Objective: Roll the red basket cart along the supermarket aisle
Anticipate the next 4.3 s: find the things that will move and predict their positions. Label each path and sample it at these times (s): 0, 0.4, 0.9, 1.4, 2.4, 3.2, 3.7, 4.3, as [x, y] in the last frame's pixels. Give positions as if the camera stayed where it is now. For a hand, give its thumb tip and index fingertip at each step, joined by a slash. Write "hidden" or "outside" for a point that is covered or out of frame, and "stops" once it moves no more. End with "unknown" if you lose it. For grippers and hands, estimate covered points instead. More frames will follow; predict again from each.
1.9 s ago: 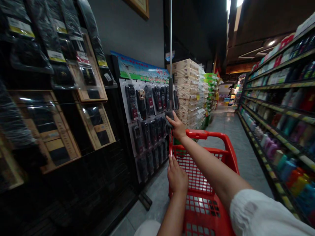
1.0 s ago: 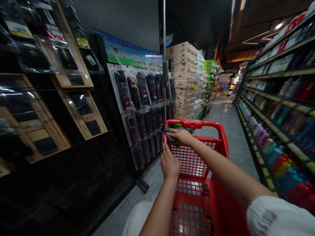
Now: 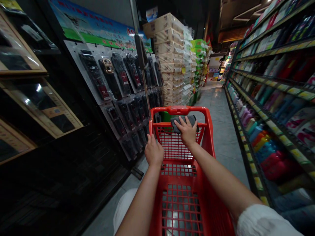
dark grey cleaning cloth: [185, 124] [175, 131] [176, 136] [188, 146] [195, 137] [160, 135] [157, 137] [156, 139]
right hand: [180, 129]/[172, 124] [171, 138]/[162, 136] [173, 143]/[166, 142] [185, 152]/[191, 140] [191, 141]/[198, 135] [157, 136]/[155, 131] [159, 142]/[156, 133] [155, 147]/[155, 135]

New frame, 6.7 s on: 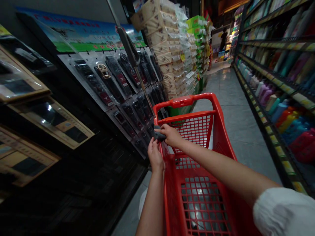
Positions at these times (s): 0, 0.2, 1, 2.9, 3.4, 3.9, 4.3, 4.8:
dark grey cleaning cloth: [159, 133] [163, 147] [169, 159] [170, 150] [172, 148] [174, 147] [170, 152] [169, 152]
left hand: [154, 142]/[153, 137] [151, 142]/[154, 137] [144, 144]/[155, 136] [154, 139]/[160, 134] [155, 139]/[160, 135] unknown
right hand: [164, 139]/[154, 131] [168, 147]/[156, 140] [170, 161]/[161, 155] [166, 146]/[165, 145] unknown

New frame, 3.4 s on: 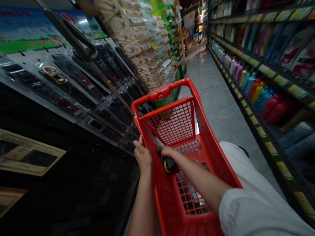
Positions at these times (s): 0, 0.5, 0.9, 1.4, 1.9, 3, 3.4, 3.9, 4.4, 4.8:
dark grey cleaning cloth: [158, 145] [159, 143] [158, 148] [157, 148] [160, 152] [148, 138] [149, 139] [146, 136] [158, 157] [154, 155]

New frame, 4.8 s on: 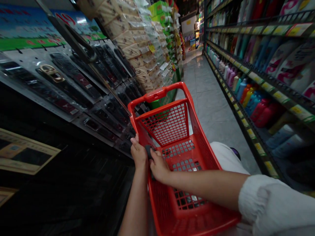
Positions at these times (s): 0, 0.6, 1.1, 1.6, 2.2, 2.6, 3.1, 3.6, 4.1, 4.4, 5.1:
red basket cart: [175, 149] [174, 150] [171, 148] [168, 147] [168, 148] stops
dark grey cleaning cloth: [150, 155] [157, 158] [152, 119] [170, 121] [184, 127] [181, 124] [183, 136] [175, 131] [158, 124] [165, 138] [167, 146]
left hand: [132, 138]/[139, 134] [143, 136]/[139, 132] [145, 144]/[139, 133] [146, 142]/[140, 132] stops
right hand: [151, 163]/[150, 151] [155, 163]/[152, 152] [157, 128]/[150, 120] [173, 128]/[168, 121] [181, 135]/[181, 126] [180, 125]/[187, 119] [184, 134]/[189, 129] [175, 138]/[173, 129] [160, 134]/[156, 124] [166, 143]/[160, 138] [166, 150]/[162, 148]

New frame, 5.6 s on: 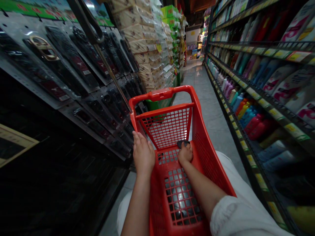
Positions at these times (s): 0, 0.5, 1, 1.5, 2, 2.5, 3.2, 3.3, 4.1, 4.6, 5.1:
dark grey cleaning cloth: [183, 145] [161, 157] [159, 155] [160, 157] [168, 154] [188, 147] [184, 148] [177, 153] [163, 161] [179, 157] [177, 158]
left hand: [148, 142]/[141, 132] [147, 143]/[140, 133] [147, 142]/[140, 132] [149, 143]/[141, 134] [152, 146]/[146, 136] [153, 147]/[145, 136] [152, 146]/[145, 136] [152, 146]/[145, 136] [149, 146]/[147, 138] [147, 147]/[146, 139] [146, 146]/[141, 136]
right hand: [184, 148]/[183, 143] [163, 160]/[158, 157] [158, 159]/[154, 156] [159, 163]/[156, 160] [169, 157]/[166, 153] [186, 149]/[187, 146] [181, 152]/[180, 148] [175, 158]/[174, 153] [161, 171]/[158, 168] [175, 167]/[175, 163] [175, 169]/[174, 165]

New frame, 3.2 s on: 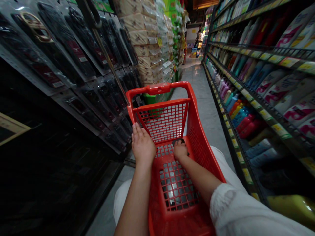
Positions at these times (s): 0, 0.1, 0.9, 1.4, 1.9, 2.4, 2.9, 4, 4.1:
dark grey cleaning cloth: [179, 143] [173, 148] [158, 154] [174, 151] [172, 153] [179, 146] [180, 140] [172, 140] [172, 141]
left hand: [149, 138]/[143, 128] [149, 138]/[143, 128] [146, 138]/[145, 131] [145, 139]/[143, 132] [144, 138]/[139, 128] [152, 142]/[149, 134] [160, 148]/[157, 145] stops
right hand: [176, 147]/[176, 143] [170, 152]/[169, 147] [156, 164]/[153, 161] [170, 160]/[170, 157] [170, 163]/[169, 158] [179, 152]/[175, 146] [181, 142]/[180, 138] [174, 151]/[172, 144] [175, 149]/[171, 143]

